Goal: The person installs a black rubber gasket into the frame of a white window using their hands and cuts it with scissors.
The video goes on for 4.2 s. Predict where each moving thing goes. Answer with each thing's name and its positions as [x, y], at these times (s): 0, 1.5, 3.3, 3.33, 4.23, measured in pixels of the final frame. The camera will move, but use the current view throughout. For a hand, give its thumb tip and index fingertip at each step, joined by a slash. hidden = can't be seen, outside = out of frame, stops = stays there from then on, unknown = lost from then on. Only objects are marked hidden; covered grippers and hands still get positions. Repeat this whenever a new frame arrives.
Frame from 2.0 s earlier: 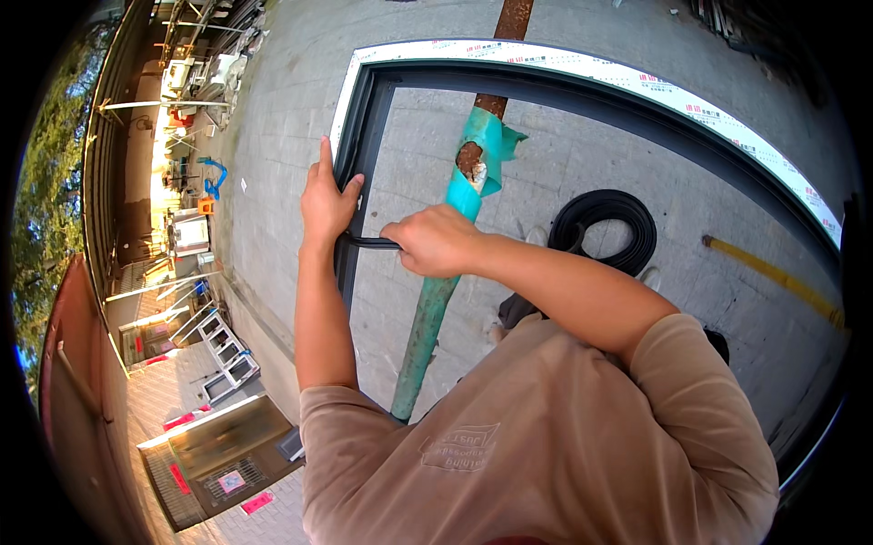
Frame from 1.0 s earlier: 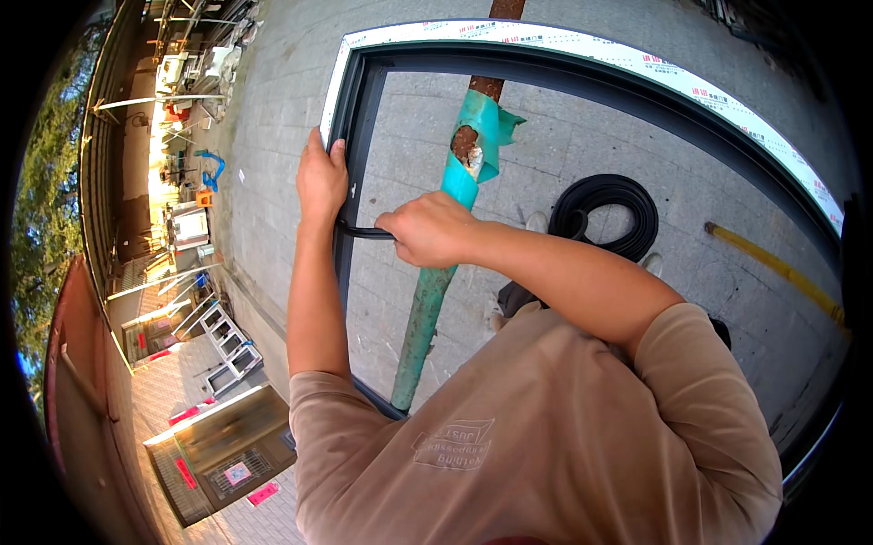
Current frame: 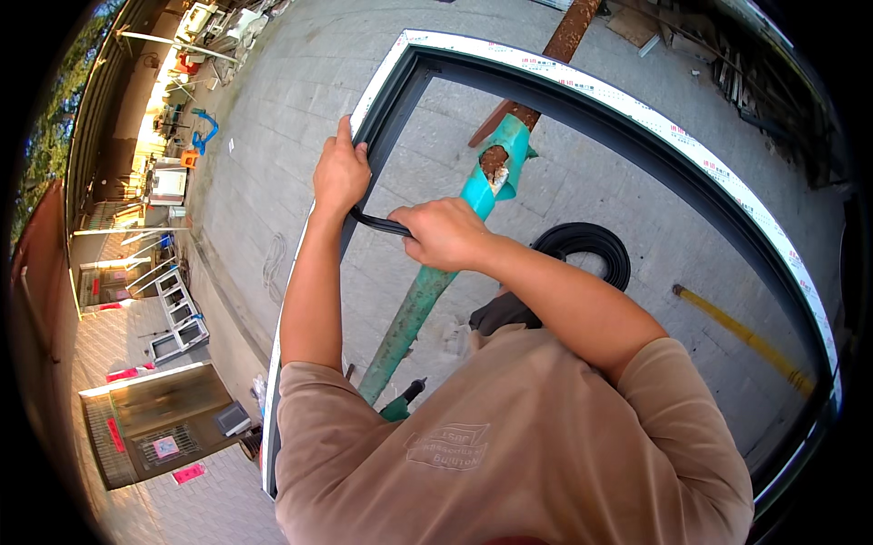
black rubber gasket strip: [383, 225] [389, 227] [356, 273] [356, 277] [434, 325]
left hand: [361, 146]/[344, 117] [330, 200]/[314, 176] [372, 279]/[371, 287] [371, 278]/[370, 286] [371, 265]/[368, 274]
right hand: [416, 242]/[400, 225] [416, 245]/[403, 226] [425, 203]/[443, 193] [425, 201]/[443, 191] [436, 189]/[451, 177]

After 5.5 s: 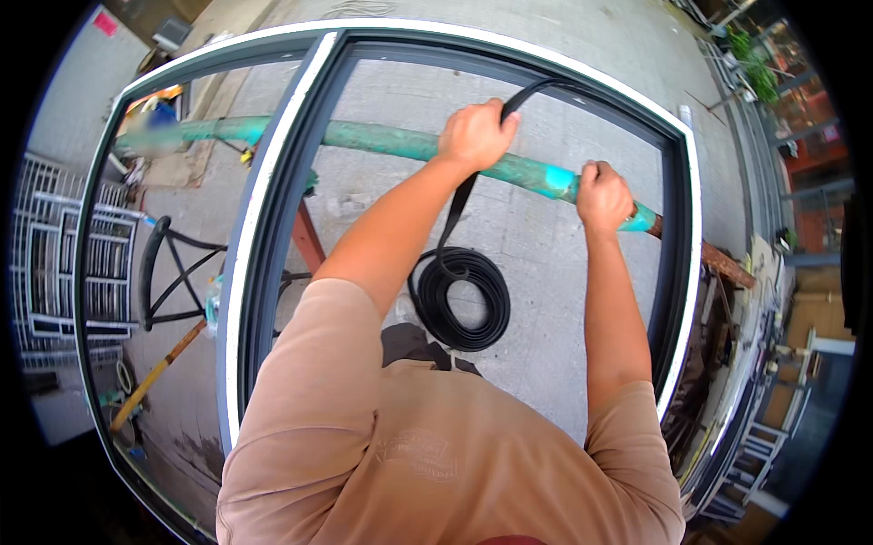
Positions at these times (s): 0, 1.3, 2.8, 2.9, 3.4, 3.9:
left hand: [513, 117]/[494, 122] [505, 124]/[487, 131] [492, 115]/[485, 132] stops
right hand: [589, 164]/[592, 172] [571, 176]/[574, 192] [561, 97]/[581, 69] [562, 97]/[581, 69] [568, 96]/[583, 69] [566, 91]/[584, 71]

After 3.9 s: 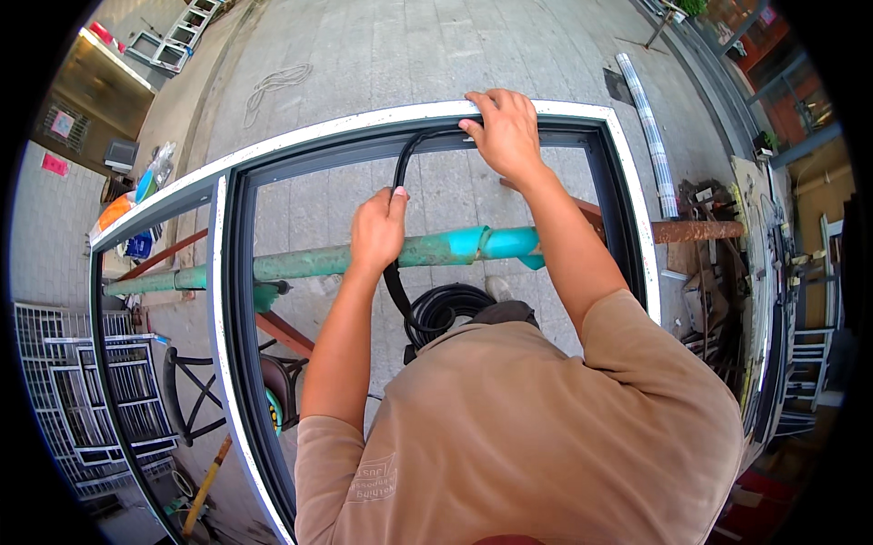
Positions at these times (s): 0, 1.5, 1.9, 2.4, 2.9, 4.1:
black rubber gasket strip: [400, 172] [393, 159] [397, 160] [397, 158] [415, 149] [420, 210]
left hand: [399, 190]/[401, 204] [392, 179]/[400, 196] [395, 179]/[402, 193] [399, 176]/[401, 192] [412, 170]/[412, 189] [435, 275]/[415, 270]
right hand: [460, 128]/[471, 97] [419, 143]/[427, 102] [481, 134]/[482, 95] [486, 133]/[482, 88] [435, 132]/[414, 91] [437, 113]/[419, 80]

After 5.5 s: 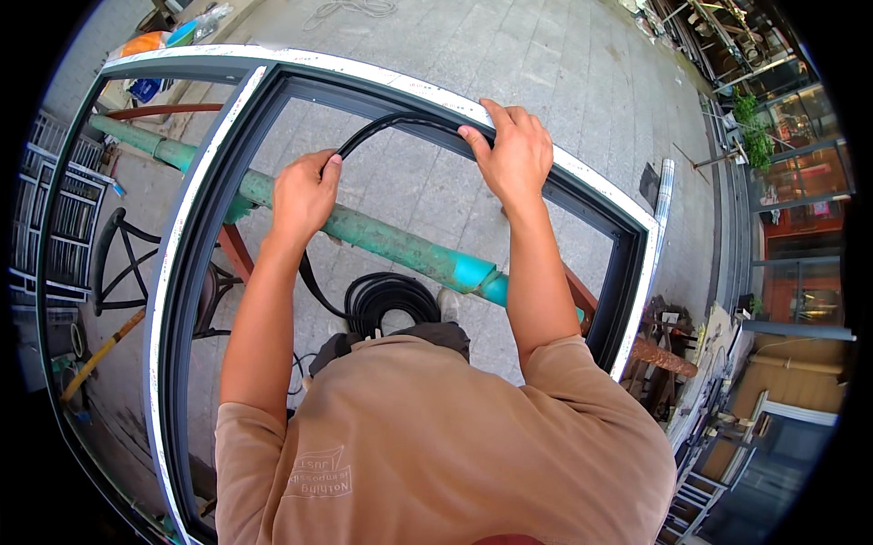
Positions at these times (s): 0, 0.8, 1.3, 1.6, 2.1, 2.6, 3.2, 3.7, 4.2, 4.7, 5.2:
black rubber gasket strip: [359, 138] [307, 254] [361, 136] [363, 131] [369, 118] [369, 113] [367, 102] [372, 102] [376, 100] [388, 94] [385, 94]
left hand: [335, 158]/[335, 154] [337, 153]/[337, 149] [340, 154]/[339, 150] [340, 149]/[340, 144] [347, 133]/[349, 137] [348, 126]/[352, 136] [351, 108]/[354, 116] [355, 101]/[357, 114] [356, 103]/[357, 118] [362, 100]/[364, 117] [362, 101]/[367, 114]
right hand: [463, 135]/[488, 107] [479, 144]/[497, 101] [468, 142]/[491, 102] [446, 131]/[472, 91] [438, 128]/[462, 89] [422, 123]/[450, 86] [395, 113]/[418, 77] [391, 106]/[414, 72] [401, 95]/[417, 72] [407, 88]/[420, 67] [411, 88]/[423, 63]

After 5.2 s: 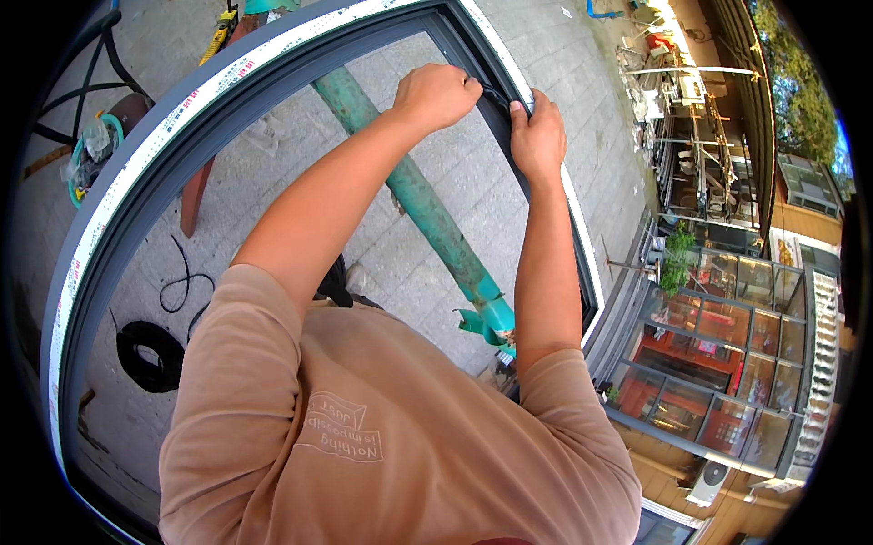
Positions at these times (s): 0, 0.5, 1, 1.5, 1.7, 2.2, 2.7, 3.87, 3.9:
black rubber gasket strip: [491, 93] [490, 93] [488, 87] [484, 83] [482, 85] [479, 81] [473, 80] stops
left hand: [476, 86]/[461, 95] [479, 80]/[464, 88] [480, 77]/[463, 84] [473, 69]/[456, 70] [473, 70]/[456, 70] [467, 66]/[448, 68] [455, 56]/[441, 52] [457, 62]/[439, 65] [457, 63]/[440, 67]
right hand: [514, 106]/[533, 94] [493, 118]/[534, 93] [491, 107]/[533, 96] [505, 140]/[544, 124] [510, 149]/[549, 139] [527, 186]/[561, 170] [513, 165]/[550, 167] [484, 127]/[529, 108] [481, 120]/[525, 101]

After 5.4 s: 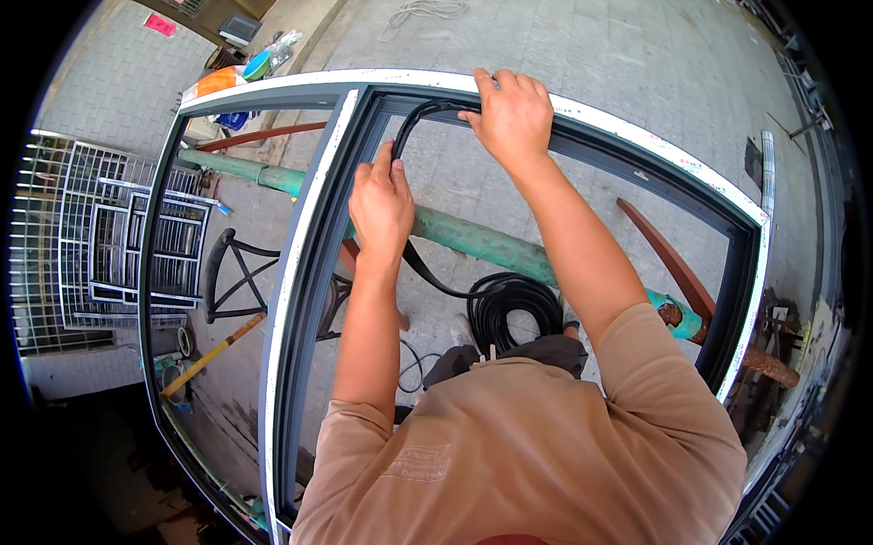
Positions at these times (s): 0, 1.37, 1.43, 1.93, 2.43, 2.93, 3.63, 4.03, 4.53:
black rubber gasket strip: [406, 125] [409, 98] [409, 99] [415, 99] [408, 111] [399, 162] [391, 131] [391, 127] [389, 123]
left hand: [396, 162]/[387, 144] [400, 114]/[396, 105] [398, 115]/[396, 106] [406, 112]/[403, 104] [419, 153]/[398, 132] [407, 215]/[385, 200] [401, 171]/[385, 150] [400, 166]/[386, 147] [396, 159]/[384, 140]
right hand: [467, 116]/[479, 76] [448, 105]/[458, 68] [448, 104]/[458, 68] [435, 97]/[441, 61] [433, 97]/[438, 62] [431, 100]/[438, 64] [420, 99]/[437, 66] [419, 88]/[439, 64] [414, 91]/[440, 66]

